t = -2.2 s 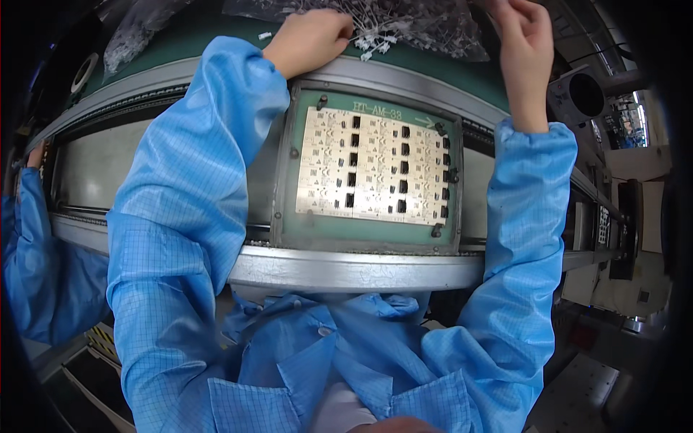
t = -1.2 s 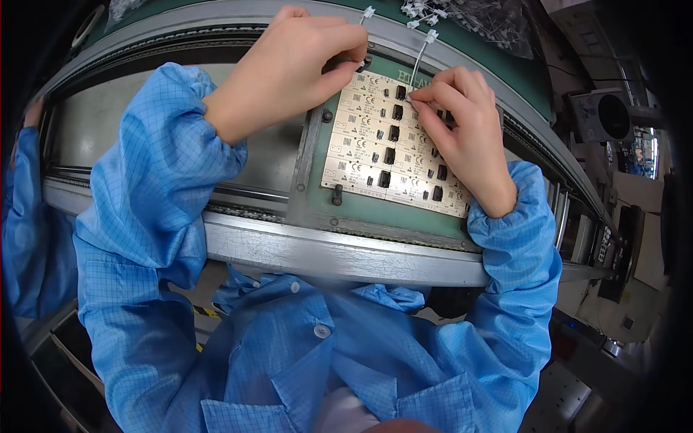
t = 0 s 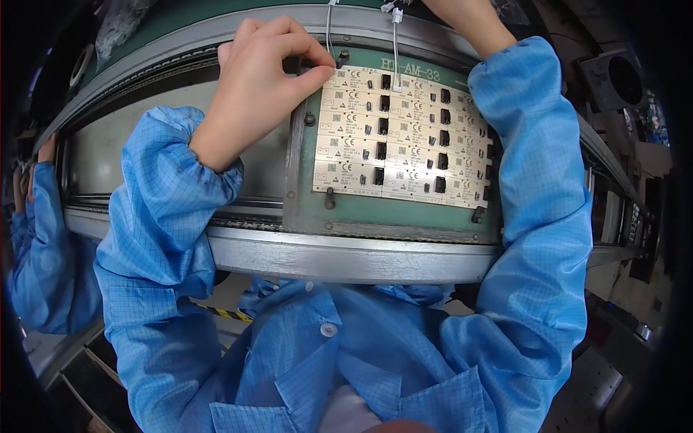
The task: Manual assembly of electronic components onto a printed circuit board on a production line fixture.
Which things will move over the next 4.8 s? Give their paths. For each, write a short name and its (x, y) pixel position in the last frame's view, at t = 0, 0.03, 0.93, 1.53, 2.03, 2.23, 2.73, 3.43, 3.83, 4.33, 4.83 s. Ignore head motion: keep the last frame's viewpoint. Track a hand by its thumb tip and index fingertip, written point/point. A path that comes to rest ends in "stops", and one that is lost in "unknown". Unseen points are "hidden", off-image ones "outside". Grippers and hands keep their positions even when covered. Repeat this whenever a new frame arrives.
short wire with white connectors: (328, 32) (328, 34) (332, 37) (339, 40) (346, 45) (329, 38) stops
short wire with white connectors: hidden hidden hidden hidden (517, 62) (495, 75) (466, 74) (465, 75) (457, 69) stops
short wire with white connectors: hidden hidden hidden hidden hidden hidden hidden hidden (317, 6) outside outside
left hand: (316, 72)/(316, 67) (317, 72)/(317, 66) (317, 79)/(318, 73) (325, 74)/(326, 71) (328, 93)/(324, 82) outside outside unknown
right hand: outside outside outside (540, 13)/(538, 14) (540, 91)/(534, 69) (506, 97)/(501, 80) (463, 104)/(466, 100) (476, 117)/(466, 108) outside outside outside

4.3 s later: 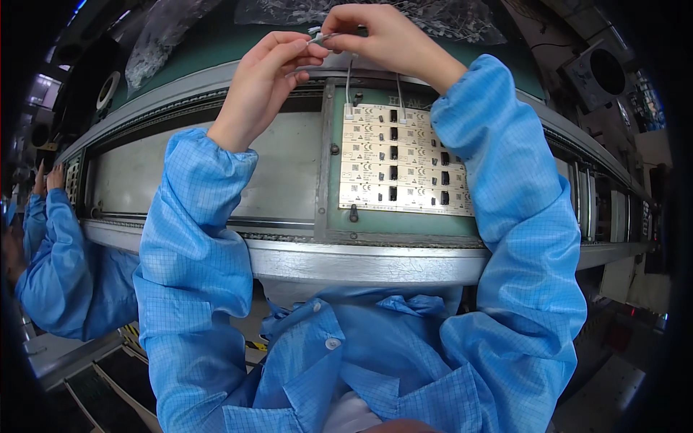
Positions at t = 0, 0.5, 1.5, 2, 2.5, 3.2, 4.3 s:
short wire with white connectors: (318, 39) (296, 22) (351, 89) (343, 87) (344, 86) (344, 87) (362, 109)
short wire with white connectors: hidden hidden (498, 105) (492, 129) (491, 131) (490, 106) (391, 111)
left hand: (292, 40)/(307, 40) (230, 23)/(247, 22) (339, 127)/(336, 123) (338, 125)/(332, 120) (331, 127)/(329, 120) (328, 142)/(334, 133) (340, 96)/(338, 84)
right hand: (330, 44)/(324, 33) (334, 38)/(344, 18) (510, 81)/(499, 77) (503, 82)/(494, 76) (540, 101)/(528, 96) (515, 86)/(487, 77) (418, 132)/(420, 128)

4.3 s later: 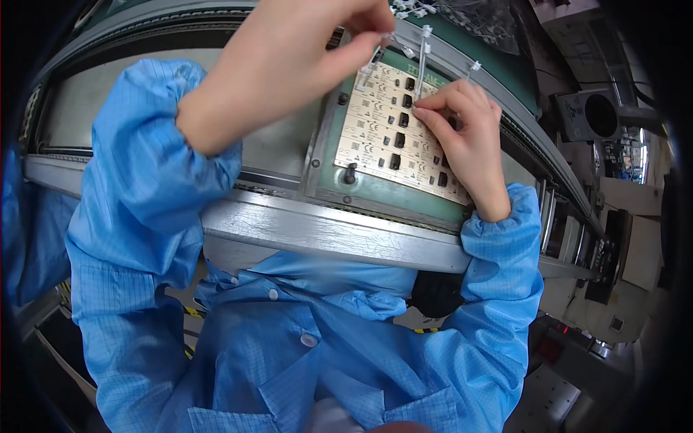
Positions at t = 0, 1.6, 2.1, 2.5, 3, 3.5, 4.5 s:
short wire with white connectors: (420, 78) (423, 95) stops
short wire with white connectors: (397, 42) (375, 91) (373, 84) stops
short wire with white connectors: hidden hidden (460, 89) (413, 93) (426, 98) (421, 100) (429, 103)
short wire with white connectors: hidden hidden hidden hidden hidden (417, 27) (387, 70)
left hand: (389, 37)/(389, 26) (339, 140)/(350, 132) outside outside unknown
right hand: (422, 113)/(426, 110) (567, 80)/(553, 75) (455, 116)/(460, 107) (413, 132)/(416, 127) (422, 137)/(423, 131) (424, 146)/(423, 135) (456, 158)/(432, 138)

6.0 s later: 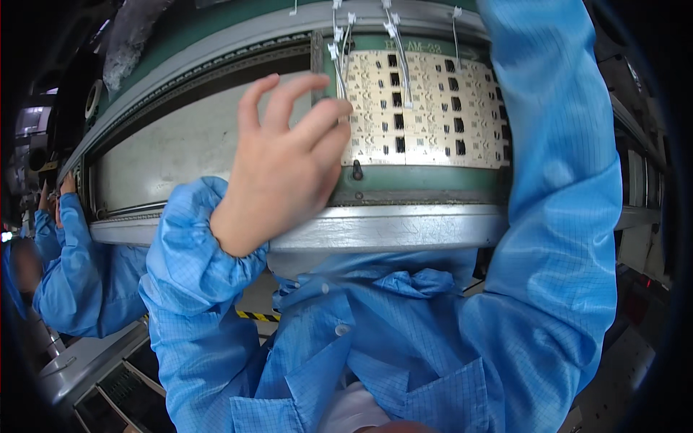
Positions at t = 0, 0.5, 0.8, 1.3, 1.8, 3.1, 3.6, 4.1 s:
short wire with white connectors: (339, 79) (360, 75) (346, 82) stops
short wire with white connectors: hidden (462, 77) (445, 73) (506, 12) (471, 28) hidden (468, 60) (468, 60)
short wire with white connectors: hidden hidden hidden hidden hidden (369, 105) (353, 89) (367, 104)
left hand: (331, 149)/(339, 134) (343, 130)/(349, 121) (329, 136)/(336, 125) (290, 8)/outside outside (341, 157)/(350, 151) (335, 144)/(344, 136) (329, 166)/(346, 145)

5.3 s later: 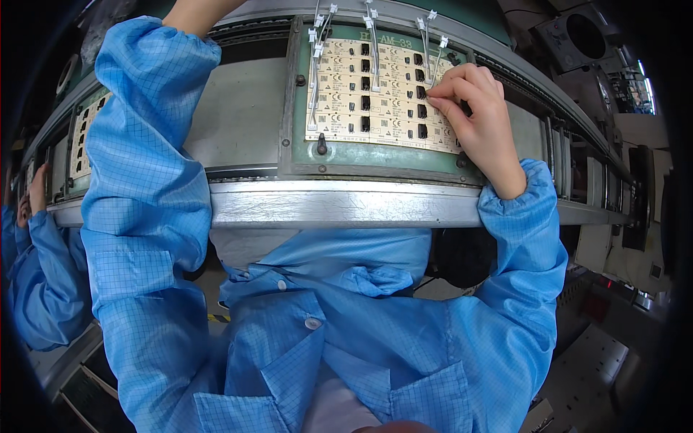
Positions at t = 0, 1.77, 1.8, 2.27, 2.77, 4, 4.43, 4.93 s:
short wire with white connectors: hidden hidden hidden hidden (483, 67) (438, 87) (430, 87) (430, 80)
left hand: outside (355, 119)/(362, 112) (352, 120)/(359, 113) (356, 117)/(359, 108) (368, 137)/(367, 123) unknown
right hand: (437, 101)/(436, 94) outside outside (572, 55)/(569, 42) (491, 81)/(486, 65) (443, 120)/(442, 110) stops

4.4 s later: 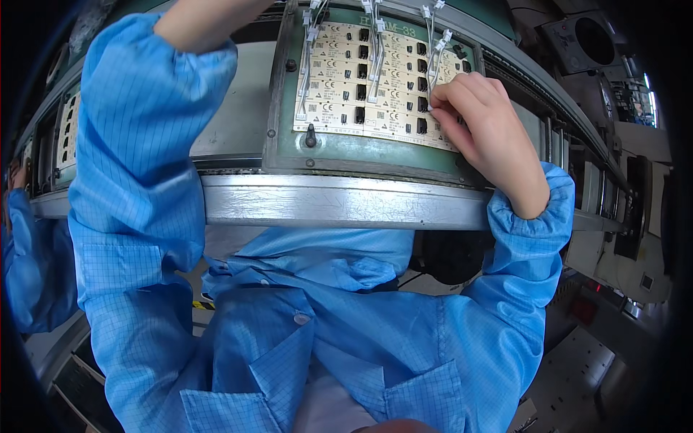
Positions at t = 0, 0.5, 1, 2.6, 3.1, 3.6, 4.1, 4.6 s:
short wire with white connectors: (432, 75) (431, 68) (433, 75) (446, 83) stops
short wire with white connectors: hidden (386, 20) (394, 43) (378, 75) (385, 76) (381, 85) hidden hidden
short wire with white connectors: hidden hidden hidden hidden hidden (495, 97) (507, 89) (534, 73)
left hand: outside (383, 24)/(378, 14) (384, 49)/(379, 36) (361, 119)/(367, 115) (358, 120)/(368, 116) (379, 87)/(382, 73) (427, 130)/(432, 103) (432, 81)/(435, 64)

